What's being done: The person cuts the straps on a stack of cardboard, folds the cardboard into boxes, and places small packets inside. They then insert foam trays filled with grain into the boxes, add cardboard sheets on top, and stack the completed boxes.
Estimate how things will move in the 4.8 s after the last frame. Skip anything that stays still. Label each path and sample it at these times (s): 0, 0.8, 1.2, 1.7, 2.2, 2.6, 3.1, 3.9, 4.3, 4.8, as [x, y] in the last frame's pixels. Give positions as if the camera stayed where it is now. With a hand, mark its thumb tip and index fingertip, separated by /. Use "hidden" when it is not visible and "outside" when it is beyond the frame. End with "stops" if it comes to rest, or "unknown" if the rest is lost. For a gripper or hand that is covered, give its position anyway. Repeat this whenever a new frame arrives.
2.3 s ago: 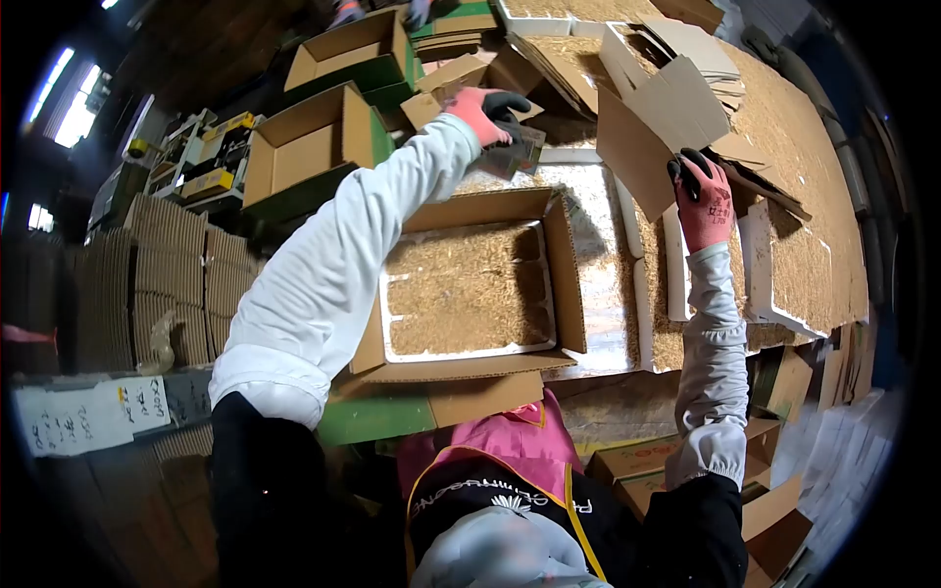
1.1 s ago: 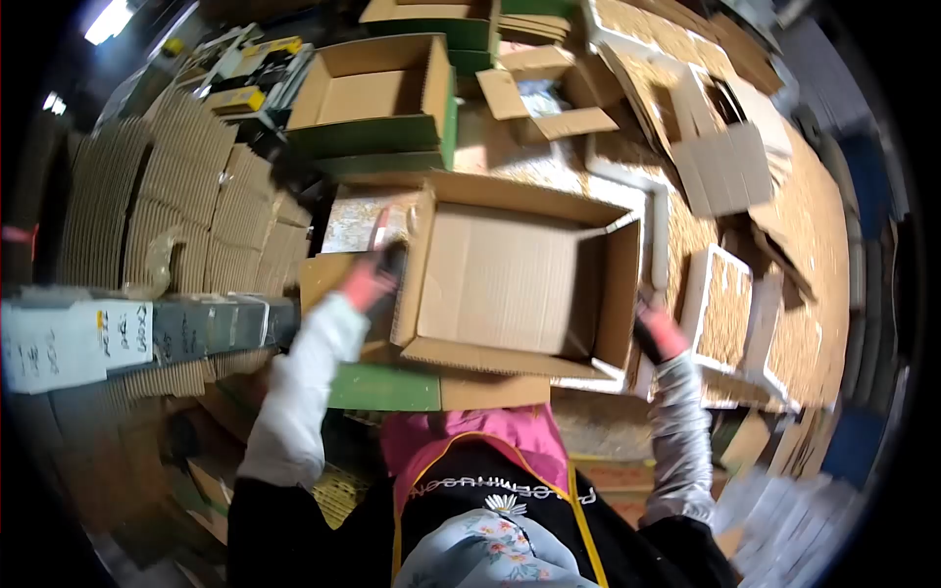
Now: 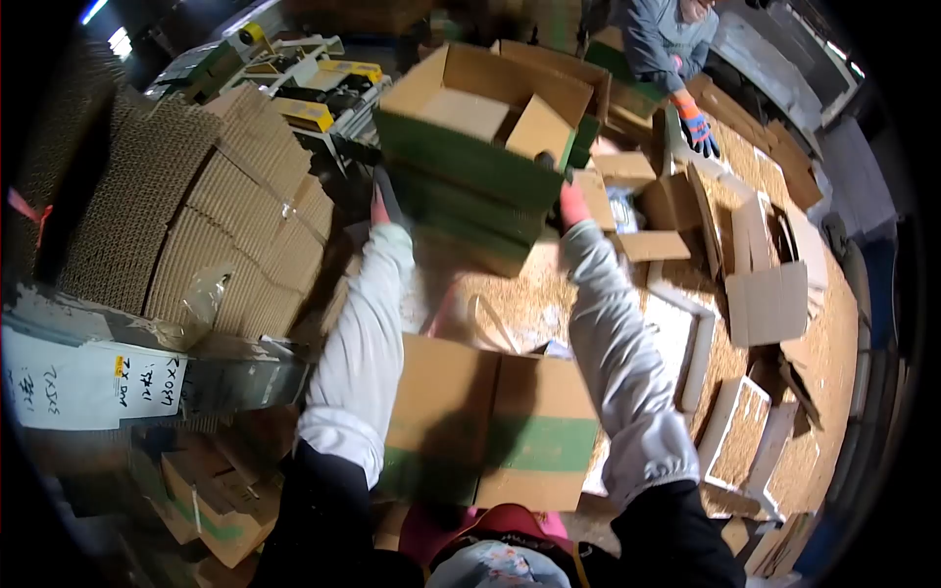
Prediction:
green and brown cardboard box: [485, 426] [588, 444] [708, 505] [708, 544] [695, 474] [680, 466] [670, 470] [660, 462] [637, 498] [687, 451]
white foam tray of grain: [735, 434] [735, 434] [735, 434] [735, 434] [735, 434] [735, 434] [735, 434] [767, 409] [706, 388] [681, 445]
flat cardboard sheet: [468, 115] [490, 128] stops
left hand: [402, 186]/[392, 170] [476, 389]/[464, 383] [553, 490]/[543, 447] [651, 490]/[648, 458] [672, 460]/[698, 450] [713, 395]/[738, 348] [567, 472]/[563, 440] [624, 419]/[621, 389] [699, 402]/[698, 380] [689, 388]/[681, 380]
right hand: [547, 166]/[550, 164] [636, 433]/[660, 399] [735, 474]/[773, 432] [715, 557]/[721, 549] [737, 558]/[741, 520] [719, 486]/[758, 454] [713, 480]/[715, 469] [786, 456]/[779, 442] [768, 435]/[755, 421] [726, 465]/[739, 452]

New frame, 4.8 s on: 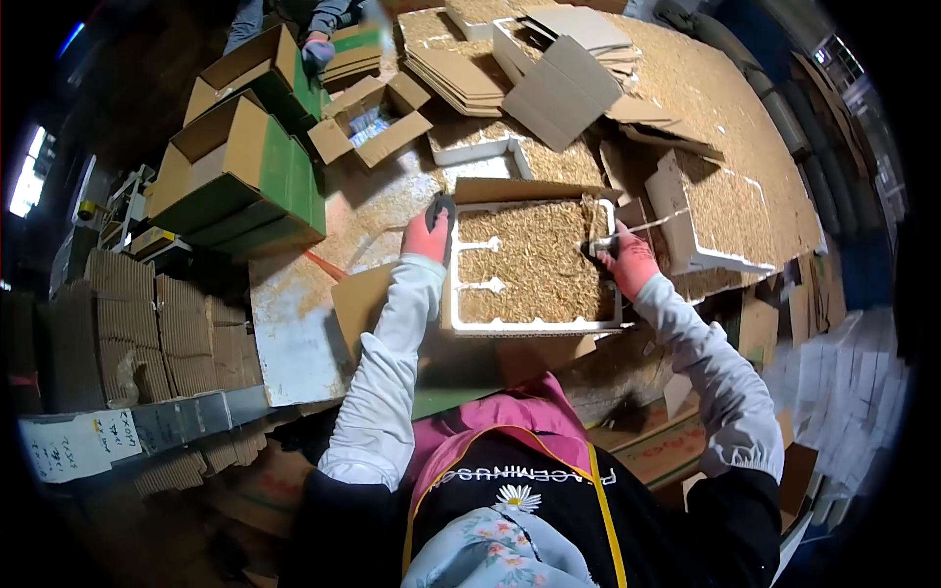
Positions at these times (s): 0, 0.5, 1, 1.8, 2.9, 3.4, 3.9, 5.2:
green and brown cardboard box: [532, 265] [541, 265] [542, 266] [541, 266] [541, 266] [536, 270] [193, 137] [195, 155]
green and brown cardboard box: [390, 323] [390, 323] [390, 323] [390, 323] [390, 323] [390, 323] [390, 323] [480, 321]
flat cardboard sheet: [562, 93] [562, 93] [562, 93] [559, 95] [528, 254] [510, 267] hidden [171, 152]
left hand: [441, 210]/[441, 211] [457, 216]/[447, 206] [459, 216]/[449, 202] [449, 182]/[437, 179] [417, 186]/[412, 162] [485, 285]/[439, 257] [175, 218]/[168, 211] [380, 293]/[374, 273]
right hand: [598, 251]/[607, 230] [571, 237]/[584, 221] [631, 257]/[623, 226] [596, 119]/[594, 117] [561, 323]/[541, 309] [608, 298]/[597, 282] [253, 101]/[245, 116] [558, 341]/[550, 329]

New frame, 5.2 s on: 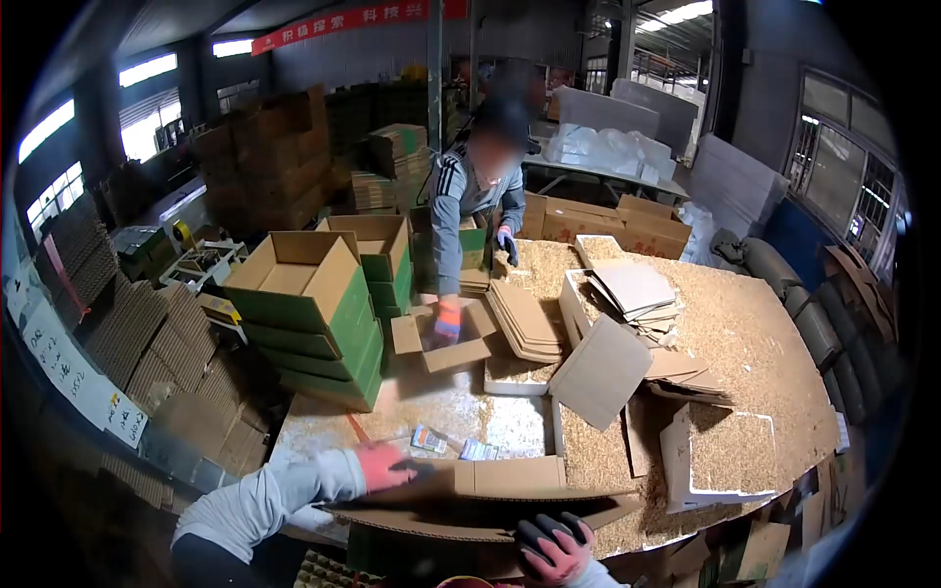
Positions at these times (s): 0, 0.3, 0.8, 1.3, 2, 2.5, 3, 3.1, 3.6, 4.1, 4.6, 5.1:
green and brown cardboard box: [478, 517] [493, 499] [500, 491] [409, 513] [400, 528] [454, 523] [477, 508] [516, 514] [534, 496] [535, 498] [525, 496] [525, 496]
white foam tray of grain: [595, 459] [595, 459] [595, 459] [595, 459] [615, 506] [570, 438] [535, 478] [528, 492] [518, 502] [531, 494] [518, 502] [518, 502]
small printed packet: [429, 440] [429, 440] [429, 440] [429, 440] [429, 440] [429, 440] [429, 440] [429, 440] [429, 440] [429, 440] [417, 421] [412, 412]
left hand: [413, 475]/[411, 460] [502, 503]/[536, 495] [444, 400]/[432, 362] [354, 552]/[359, 531] [383, 479]/[372, 462] [421, 471]/[410, 449] [452, 443]/[454, 436] [454, 444]/[455, 437] [469, 455]/[464, 431] [468, 454]/[463, 434] [426, 423]/[416, 413] [427, 421]/[427, 403]
right hand: [532, 546]/[529, 536] [517, 541]/[509, 538] [539, 508]/[581, 465] [536, 519]/[548, 512] [615, 545]/[631, 553] [621, 501]/[633, 472] [605, 472]/[595, 473] [596, 486]/[596, 480] [544, 496]/[558, 474] [466, 509]/[470, 480] [626, 410]/[637, 404] [647, 392]/[650, 382]

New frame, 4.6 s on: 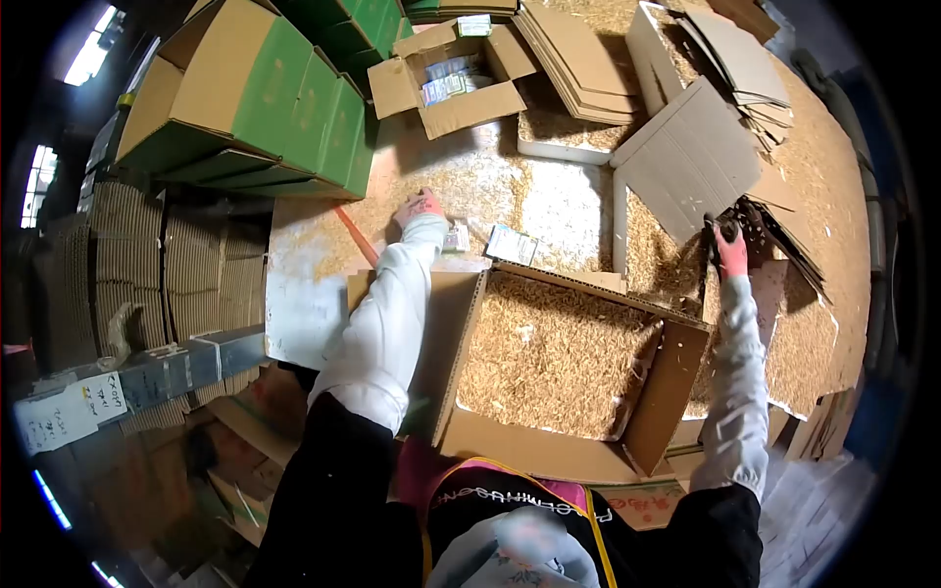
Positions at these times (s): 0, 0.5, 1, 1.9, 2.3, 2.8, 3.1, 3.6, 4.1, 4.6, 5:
green and brown cardboard box: [566, 375] [566, 375] [566, 375] [568, 360] [435, 77] [170, 79] [172, 66] stops
green and brown cardboard box: [434, 338] [434, 338] [434, 338] [434, 338] [434, 338] [434, 338] [473, 357] [480, 426] [493, 424] [542, 387] [524, 349]
flat cardboard sheet: [687, 159] [715, 187] [777, 218] [548, 367] [497, 120] [139, 74] hidden hidden hidden hidden hidden
left hand: [436, 208]/[421, 194] [432, 214]/[429, 187] [413, 217]/[395, 201] [449, 359]/[435, 309] [175, 184]/[156, 157] [112, 221]/[112, 211] [368, 333]/[350, 325] [294, 483]/[324, 426] [386, 335]/[386, 271] [555, 365]/[593, 302] [407, 424]/[387, 350]
right hand: [711, 229]/[723, 222] [749, 227]/[755, 212] [799, 306]/[815, 281] [655, 389]/[667, 367] [594, 203]/[595, 151] [203, 61]/outside [467, 310]/[490, 257] [533, 464]/[554, 437] [600, 512]/[583, 508] [605, 404]/[687, 346] [650, 429]/[668, 374]

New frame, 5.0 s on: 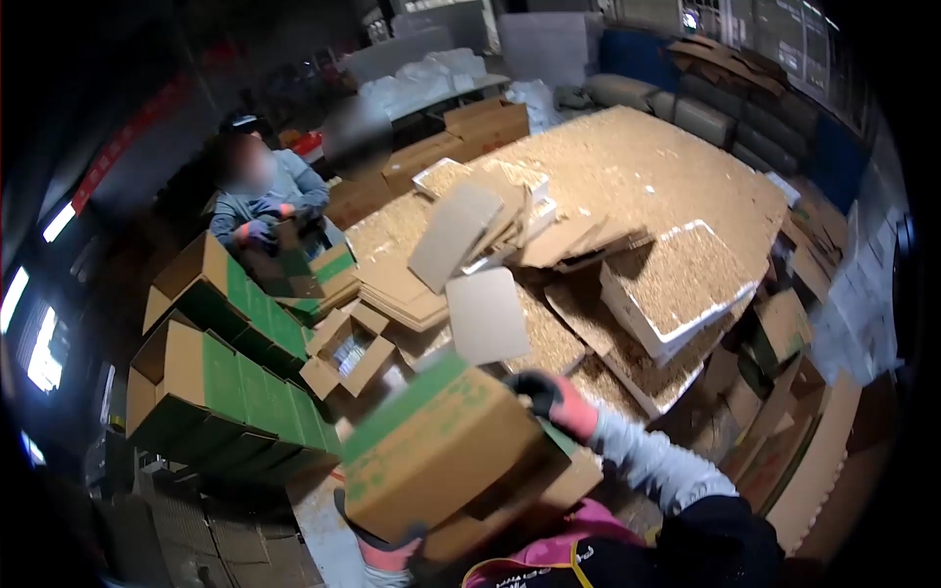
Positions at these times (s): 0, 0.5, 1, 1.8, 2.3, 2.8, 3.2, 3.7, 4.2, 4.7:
green and brown cardboard box: [441, 448] [473, 475] [466, 484] [469, 502] [509, 453] [512, 459] [512, 459] [512, 459] [511, 451] [344, 340]
white foam tray of grain: [679, 282] [677, 278] [645, 276] [493, 418] [510, 460] [520, 467] [520, 467] hidden hidden hidden
flat cardboard sheet: [487, 315] [487, 315] [487, 315] [487, 315] [487, 315] [482, 313] [508, 271] [480, 469] [499, 464] [405, 307]
small printed packet: [445, 426] [445, 426] [445, 426] [445, 426] [445, 426] [456, 418] [483, 390] hidden hidden hidden
left hand: [417, 533]/[384, 502] [398, 496]/[378, 481] [398, 510]/[376, 494] [399, 449]/[399, 436] [422, 475]/[404, 456] [448, 425]/[443, 400] [451, 434]/[448, 409] [399, 465]/[393, 441] [435, 503]/[421, 488] [197, 482]/[187, 477]
right hand: [524, 424]/[511, 395] [667, 325]/[686, 330] [674, 284]/[686, 299] [539, 382]/[536, 385] [551, 433]/[554, 406] [492, 356]/[475, 332] [526, 328]/[522, 301] [541, 459]/[541, 448] [602, 410]/[587, 384] [437, 357]/[428, 355]

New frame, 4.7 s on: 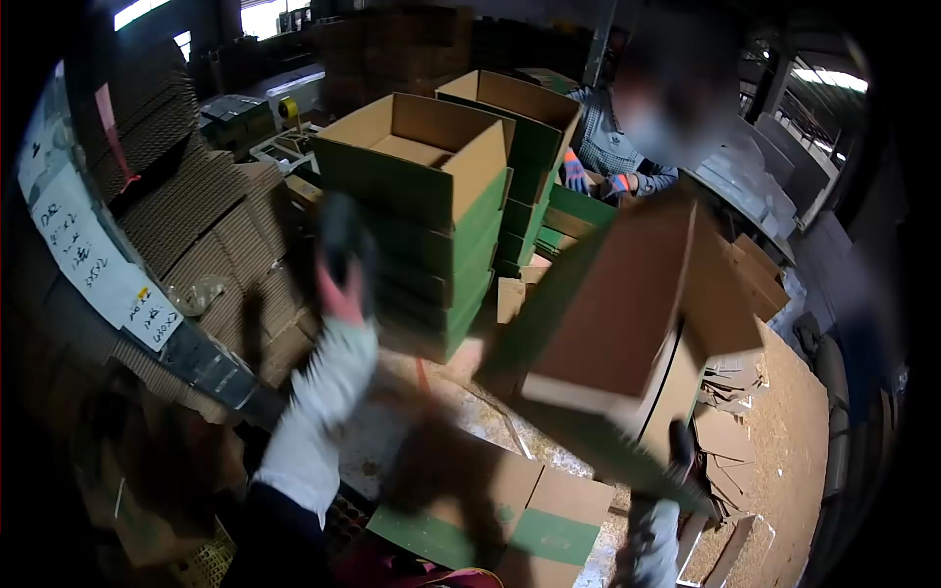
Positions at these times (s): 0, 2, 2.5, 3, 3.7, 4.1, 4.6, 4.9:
green and brown cardboard box: [625, 345] [416, 108] stops
green and brown cardboard box: [493, 514] [564, 522] [562, 506] [527, 504] [488, 506] [528, 519] [516, 522] [500, 516]
white foam tray of grain: [657, 471] [657, 471] [657, 471] [657, 471] [644, 464] [651, 440] [614, 514] [597, 536]
left hand: [355, 267]/[343, 246] [558, 506]/[593, 480] [573, 464]/[588, 427] [414, 525]/[437, 506] [453, 453]/[449, 429] [506, 451]/[500, 431] [549, 438]/[549, 434] [550, 435]/[547, 434]
right hand: [661, 445]/[652, 431] [559, 565]/[547, 554] [605, 539]/[651, 517] [605, 537]/[607, 534] [651, 493]/[648, 517] [700, 500]/[695, 483] [672, 540]/[674, 524] [656, 556]/[660, 542]

